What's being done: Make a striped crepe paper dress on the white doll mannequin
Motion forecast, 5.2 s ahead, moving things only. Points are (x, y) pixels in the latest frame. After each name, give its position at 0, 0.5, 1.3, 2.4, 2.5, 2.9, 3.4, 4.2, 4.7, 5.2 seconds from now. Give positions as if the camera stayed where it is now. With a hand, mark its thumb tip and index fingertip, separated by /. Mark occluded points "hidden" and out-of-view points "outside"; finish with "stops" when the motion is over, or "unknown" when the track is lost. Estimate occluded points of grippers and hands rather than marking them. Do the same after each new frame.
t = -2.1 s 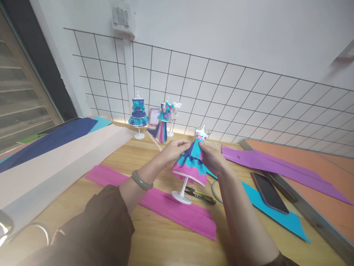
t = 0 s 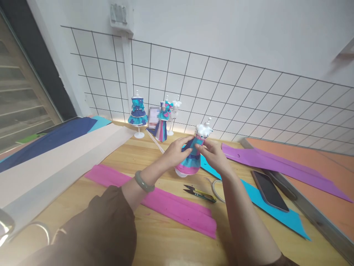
white doll mannequin in teal and pink dress: (193, 153) (193, 153) (193, 153) (197, 146) (196, 149) (194, 153) (193, 153) (190, 153) (190, 157) (190, 157)
left hand: (192, 149)/(197, 136) (192, 150)/(196, 136) (187, 150)/(195, 136) (190, 151)/(195, 139) (189, 152)/(195, 138) (187, 147)/(197, 137) (190, 143)/(195, 136) (194, 144)/(195, 140) stops
right hand: (196, 145)/(191, 140) (197, 147)/(193, 139) (194, 149)/(192, 143) (198, 154)/(193, 144) (197, 154)/(191, 144) (201, 144)/(195, 141) (200, 143)/(195, 140) (197, 146)/(189, 143) (199, 143)/(189, 144) (197, 144)/(189, 147)

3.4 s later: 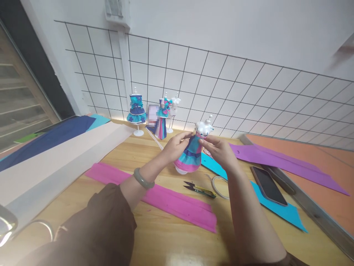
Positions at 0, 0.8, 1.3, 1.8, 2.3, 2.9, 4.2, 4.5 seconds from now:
left hand: (189, 139)/(194, 132) (194, 140)/(194, 137) (194, 139)/(192, 136) (193, 140)/(191, 134) (192, 139)/(189, 130) (193, 138)/(191, 129) (192, 137)/(187, 124) (191, 138)/(187, 125)
right hand: (199, 140)/(195, 137) (196, 142)/(189, 140) (198, 140)/(188, 141) (196, 141)/(189, 144) (199, 140)/(189, 144) (197, 138)/(193, 149) (194, 139)/(191, 136) (192, 139)/(188, 135)

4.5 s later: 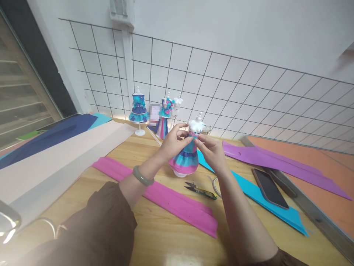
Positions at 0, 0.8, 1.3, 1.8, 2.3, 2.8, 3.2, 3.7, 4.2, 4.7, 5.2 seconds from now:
white doll mannequin in teal and pink dress: (189, 151) (190, 151) (190, 152) (190, 152) (191, 150) (190, 149) (190, 149) (190, 149) (186, 150) (175, 150) (174, 149)
left hand: (193, 139)/(189, 126) (191, 141)/(191, 126) (192, 142)/(189, 124) (189, 137)/(183, 120) (186, 132)/(179, 119) (188, 135)/(183, 123) (192, 139)/(194, 134) (192, 140)/(190, 132) (194, 137)/(192, 132) (184, 134)/(184, 120) (187, 138)/(187, 122)
right hand: (195, 140)/(191, 136) (196, 139)/(192, 136) (199, 140)/(193, 137) (196, 142)/(192, 140) (198, 141)/(193, 136) (196, 140)/(191, 136) (197, 140)/(191, 136) (196, 141)/(191, 137) (189, 143)/(189, 137) (187, 142)/(189, 135) (186, 144)/(189, 136)

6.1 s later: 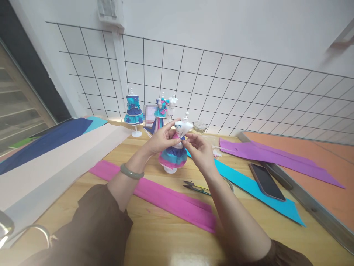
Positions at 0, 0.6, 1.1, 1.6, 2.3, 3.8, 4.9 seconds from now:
white doll mannequin in teal and pink dress: (176, 148) (173, 150) (173, 149) (173, 148) (173, 148) (172, 148) (167, 144)
left hand: (182, 141)/(182, 120) (182, 144)/(181, 121) (178, 133)/(177, 118) (151, 108)/(161, 111) (184, 142)/(183, 127) (180, 131)/(180, 121) (179, 127)/(166, 115)
right hand: (183, 141)/(185, 135) (210, 136)/(211, 131) (225, 162)/(225, 160) (222, 162)/(220, 161) (215, 165)/(214, 164) (213, 165)/(211, 164) (208, 165)/(207, 165)

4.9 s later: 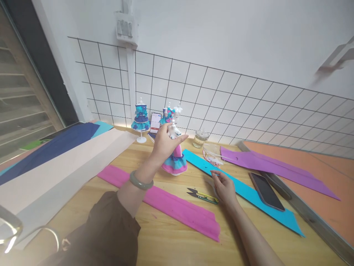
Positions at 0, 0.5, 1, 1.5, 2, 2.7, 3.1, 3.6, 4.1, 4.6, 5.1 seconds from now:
white doll mannequin in teal and pink dress: (175, 152) (173, 151) (172, 150) (176, 156) (177, 157) (178, 157) (179, 155) (178, 155) (178, 155) (181, 157) (178, 158)

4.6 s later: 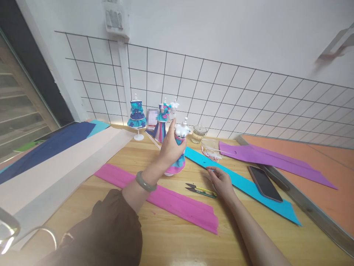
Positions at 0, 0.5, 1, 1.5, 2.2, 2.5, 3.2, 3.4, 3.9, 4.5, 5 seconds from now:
pale pink crepe paper sheet: (69, 171) (69, 171) (69, 171) (69, 171) (69, 171) (69, 171) (61, 177) (61, 176) (59, 178) (60, 179) (58, 156)
right hand: (208, 170)/(206, 170) (208, 170)/(206, 170) (208, 169)/(206, 169) (198, 177)/(195, 175) (177, 206)/(172, 200) (178, 205)/(172, 200) (178, 200)/(174, 197) (178, 199)/(174, 196) (177, 198)/(174, 196) stops

